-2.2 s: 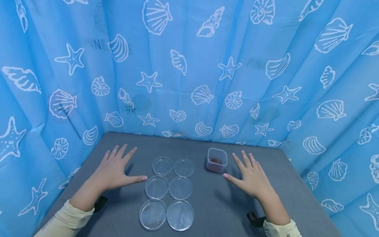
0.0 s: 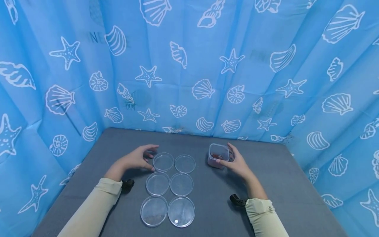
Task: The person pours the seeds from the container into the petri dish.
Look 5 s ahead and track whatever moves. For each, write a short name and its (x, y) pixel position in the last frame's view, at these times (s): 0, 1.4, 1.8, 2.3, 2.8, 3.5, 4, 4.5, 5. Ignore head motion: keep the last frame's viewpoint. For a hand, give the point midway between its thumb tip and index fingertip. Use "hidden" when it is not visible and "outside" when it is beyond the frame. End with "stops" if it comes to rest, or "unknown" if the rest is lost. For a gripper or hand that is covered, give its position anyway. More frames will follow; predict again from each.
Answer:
clear square plastic seed container: (219, 156) (218, 155) (218, 155) (215, 154) (213, 152) (197, 150) (180, 148) (174, 150) (173, 150)
right hand: (227, 152) (226, 154) (226, 154) (223, 153) (221, 152) (204, 150) (186, 148) (180, 150) (176, 150)

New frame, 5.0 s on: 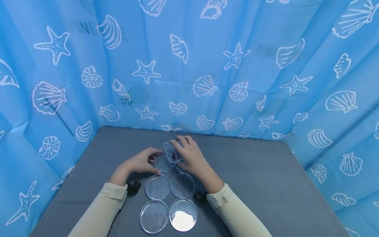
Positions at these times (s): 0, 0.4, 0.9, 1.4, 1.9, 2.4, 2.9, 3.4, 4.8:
clear square plastic seed container: (174, 151) (173, 152) (172, 152) (172, 152) (172, 152) (176, 149) (202, 146) (221, 156) (225, 158)
right hand: (177, 151) (176, 151) (174, 151) (175, 152) (175, 152) (181, 148) (209, 145) (230, 154) (193, 161)

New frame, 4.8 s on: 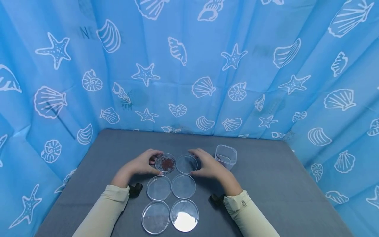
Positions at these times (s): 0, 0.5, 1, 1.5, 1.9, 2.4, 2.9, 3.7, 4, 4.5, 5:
clear round petri dish lid: (187, 164) (187, 164) (188, 164) (194, 156) (195, 155) (189, 158) (169, 162) (165, 162) stops
right hand: (193, 162) (193, 162) (193, 160) (197, 148) (195, 152) (189, 160) (178, 165) (171, 166) (172, 167) (187, 165) (223, 157)

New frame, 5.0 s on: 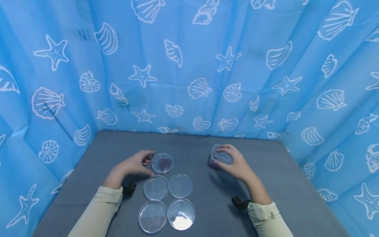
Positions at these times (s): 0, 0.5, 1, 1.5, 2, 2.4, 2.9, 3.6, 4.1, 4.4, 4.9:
clear square plastic seed container: (221, 157) (221, 157) (221, 157) (220, 157) (220, 157) (218, 158) (200, 158) (177, 167) (170, 170) stops
left hand: (158, 164) (143, 174) (148, 185) (155, 186) stops
right hand: (219, 157) (233, 155) (232, 157) (230, 156) (229, 156) (227, 157) (208, 159) (186, 166) (175, 170) (174, 170) (169, 173)

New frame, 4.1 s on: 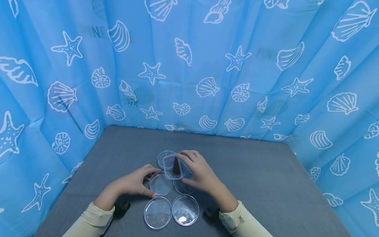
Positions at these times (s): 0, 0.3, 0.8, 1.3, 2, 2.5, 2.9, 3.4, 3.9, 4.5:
clear square plastic seed container: (176, 167) (175, 166) (174, 168) (173, 169) (173, 169) (173, 168) (175, 166) (191, 155) (211, 158) (219, 160)
right hand: (181, 167) (180, 168) (175, 170) (173, 170) (172, 170) (172, 170) (178, 166) (200, 155) (220, 157) (231, 157)

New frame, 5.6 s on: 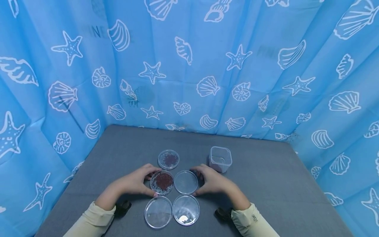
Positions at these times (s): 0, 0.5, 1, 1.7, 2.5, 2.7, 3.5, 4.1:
clear round petri dish lid: (186, 182) (188, 181) (194, 177) (187, 173) (171, 179) (168, 180) (162, 180) (162, 182)
right hand: (195, 182) (196, 181) (200, 173) (191, 171) (179, 185) (177, 186) (172, 187) (171, 189)

